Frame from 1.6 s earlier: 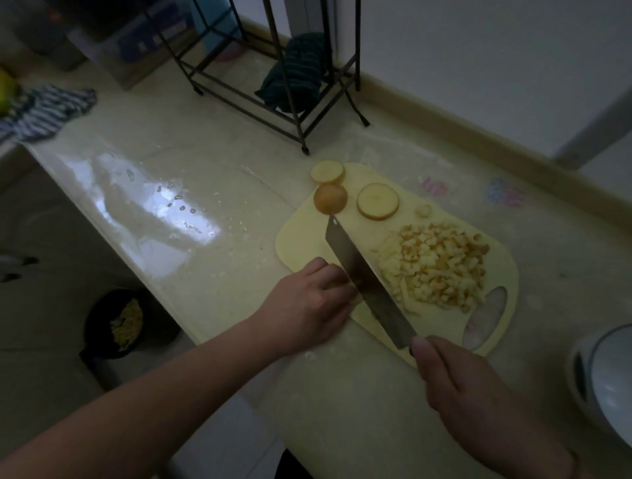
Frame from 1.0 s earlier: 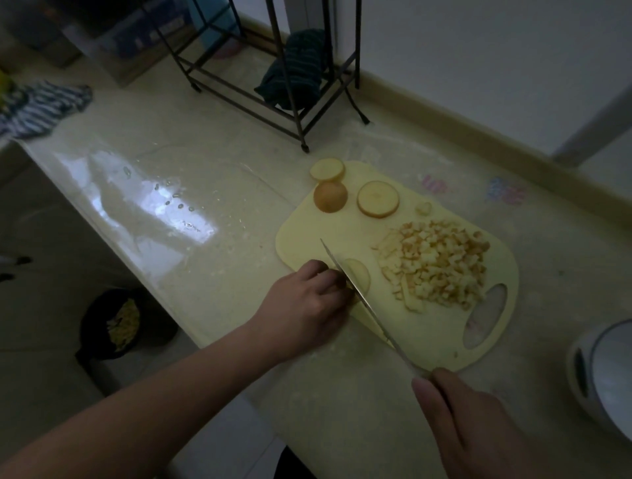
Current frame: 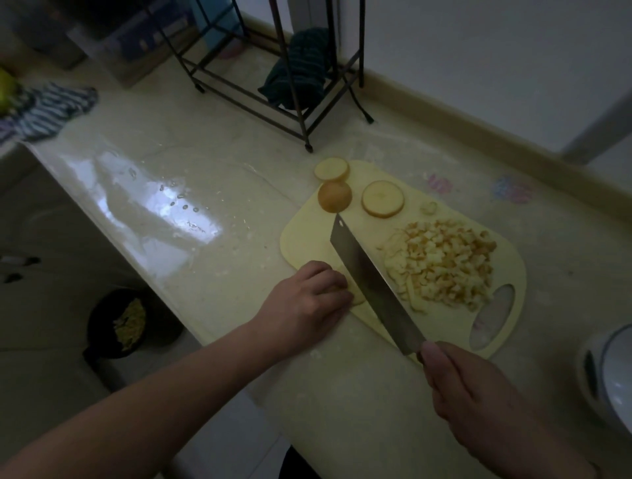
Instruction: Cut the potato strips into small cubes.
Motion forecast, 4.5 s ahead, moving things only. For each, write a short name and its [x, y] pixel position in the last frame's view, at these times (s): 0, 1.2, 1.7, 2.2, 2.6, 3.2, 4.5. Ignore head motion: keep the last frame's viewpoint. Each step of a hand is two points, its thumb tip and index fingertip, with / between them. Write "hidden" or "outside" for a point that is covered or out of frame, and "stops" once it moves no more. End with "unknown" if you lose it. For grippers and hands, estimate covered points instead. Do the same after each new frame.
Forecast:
cleaver with dark handle: [387, 301] [366, 291] [373, 299] [384, 339] [359, 306] [382, 310] [362, 309]
right hand: [426, 339]/[433, 379] [404, 331]/[408, 365] [418, 353]/[421, 382] [440, 418]/[421, 406] [403, 360]/[405, 380] [428, 345]/[425, 380] [406, 365]/[411, 389]

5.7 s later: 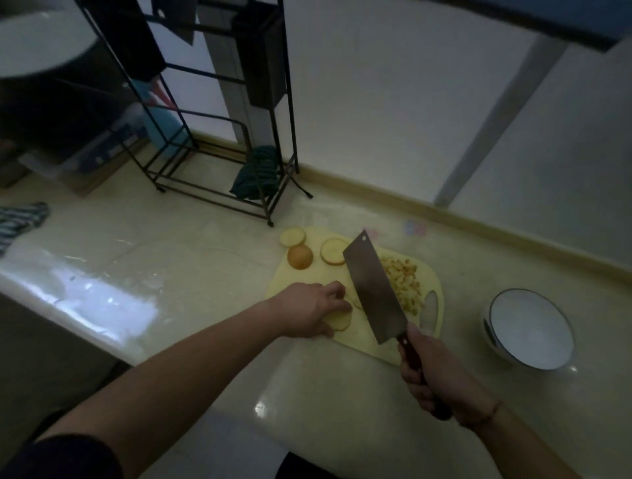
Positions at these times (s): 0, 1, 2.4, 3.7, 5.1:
cleaver with dark handle: [381, 301] [394, 288] [373, 314] [366, 314] [355, 310]
pale potato piece: [337, 317] [355, 292] [323, 303] [328, 309] [338, 309]
left hand: [333, 330]/[351, 300] [335, 262]/[344, 265] [320, 317]/[326, 299] [314, 320]/[320, 311] [342, 317]/[339, 313]
right hand: [405, 322]/[404, 358] [407, 324]/[416, 330] [395, 335]/[395, 367] [394, 338]/[400, 365] [382, 333]/[392, 358]

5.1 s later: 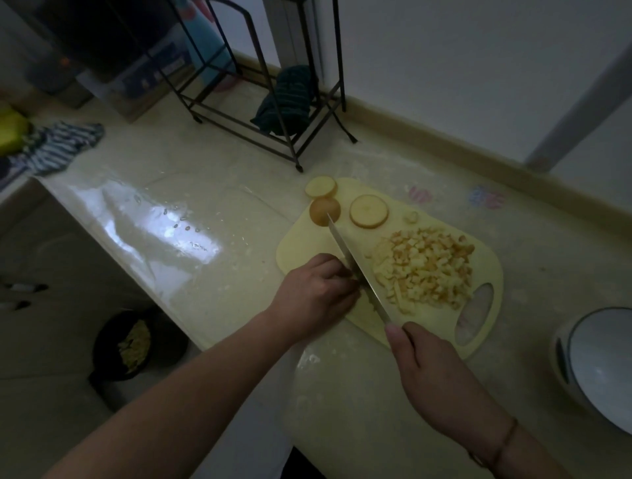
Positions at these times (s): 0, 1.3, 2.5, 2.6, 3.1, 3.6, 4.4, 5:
cleaver with dark handle: [366, 284] [370, 306] [370, 286] [361, 291] [369, 306] [360, 297] [369, 297] [372, 326]
left hand: [356, 290]/[355, 284] [349, 290]/[348, 283] [342, 292]/[339, 286] [342, 292]/[340, 286] [345, 290]/[342, 283] [344, 290]/[345, 284] [342, 292]/[341, 287] [339, 293]/[340, 287]
right hand: [392, 322]/[401, 356] [406, 358]/[414, 383] [402, 324]/[411, 362] [393, 330]/[404, 365] [403, 358]/[416, 391] [393, 341]/[397, 367] [402, 336]/[409, 371] [416, 374]/[407, 397]

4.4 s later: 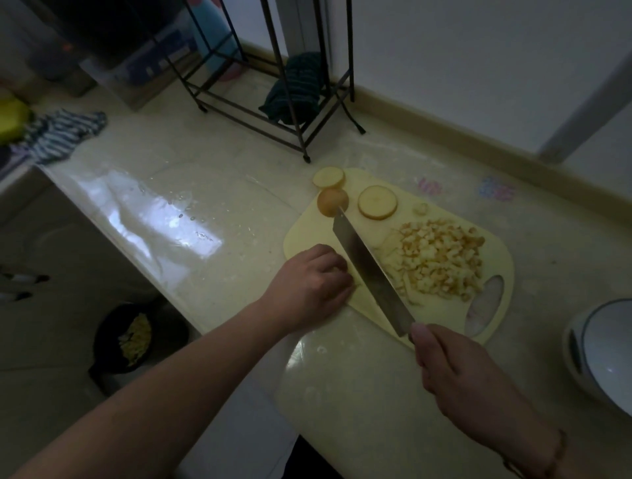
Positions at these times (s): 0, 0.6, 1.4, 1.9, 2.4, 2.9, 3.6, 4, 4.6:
cleaver with dark handle: [381, 287] [384, 316] [378, 281] [363, 293] [357, 283] [371, 274] [356, 295] [336, 272] [396, 283]
pale potato piece: [357, 274] [360, 269] [351, 274] [352, 270] [354, 266] [342, 276] [358, 265] [360, 262] hidden
left hand: [351, 284]/[349, 279] [348, 284]/[348, 279] [347, 284]/[346, 281] [341, 282]/[340, 280] [340, 283]/[342, 280] [338, 282]/[336, 278] [338, 282]/[341, 278] [338, 284]/[342, 279] [341, 279]/[330, 250]
right hand: [417, 326]/[421, 362] [431, 363]/[418, 389] [412, 307]/[420, 351] [399, 335]/[410, 371] [391, 321]/[396, 353] [404, 305]/[413, 346] [394, 342]/[405, 373] [368, 317]/[377, 342] [437, 314]/[440, 356]

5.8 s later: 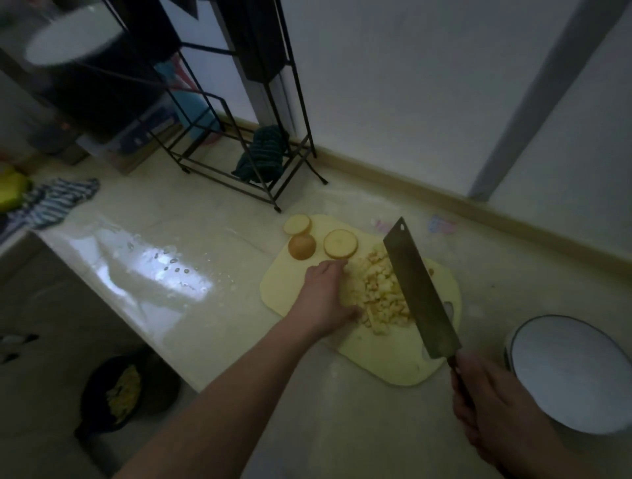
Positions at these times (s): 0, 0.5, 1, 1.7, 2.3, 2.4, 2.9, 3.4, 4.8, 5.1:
cleaver with dark handle: [427, 304] [396, 316] [381, 321] [386, 313] [387, 309] [386, 309] [389, 302] [392, 299] [339, 302] [330, 294]
pale potato piece: [352, 286] [369, 302] [366, 307] [362, 314] [360, 309] [360, 309] [360, 309] [360, 309] hidden hidden
left hand: [363, 311]/[343, 259] [369, 306]/[347, 269] [355, 317]/[341, 298] [349, 298]/[343, 275] [301, 301]/[307, 279] [299, 303]/[295, 274] [334, 285]/[344, 274] [336, 286]/[338, 267] [391, 340]/[387, 322] [386, 318]/[388, 304]
right hand: [452, 347]/[450, 389] [418, 360]/[424, 376] [403, 375]/[409, 367] [408, 362]/[411, 351] [415, 367]/[419, 362] [414, 367]/[418, 362] [413, 355]/[419, 361] [415, 353]/[419, 363] [373, 357]/[403, 357] [347, 357]/[377, 328]

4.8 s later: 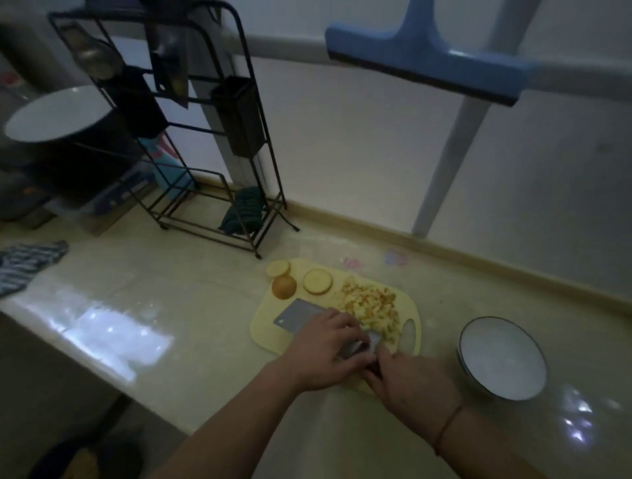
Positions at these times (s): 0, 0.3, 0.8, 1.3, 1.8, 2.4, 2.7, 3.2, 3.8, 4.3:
cleaver with dark handle: [328, 329] [319, 324] [365, 304] [374, 317] [326, 336] [331, 330] [322, 327] [321, 329] [317, 331] [320, 337]
thick round potato slice: [317, 281] [317, 281] [317, 281] [314, 283] [297, 325] [308, 333] [310, 334] [314, 335] hidden hidden
left hand: [374, 353]/[367, 341] [368, 336]/[366, 326] [302, 264]/[311, 247] [322, 296]/[323, 268] [309, 323]/[294, 306] [317, 344]/[309, 309] [314, 351]/[314, 327] [315, 349]/[315, 325] [314, 347]/[312, 337] [312, 346]/[311, 336]
right hand: [362, 371]/[384, 368] [343, 372]/[360, 347] [382, 328]/[389, 364] [392, 337]/[384, 374] [343, 356]/[340, 389] [349, 354]/[348, 386] [333, 354]/[339, 386] [331, 358]/[342, 390] [334, 363]/[342, 389] [337, 370]/[346, 397]

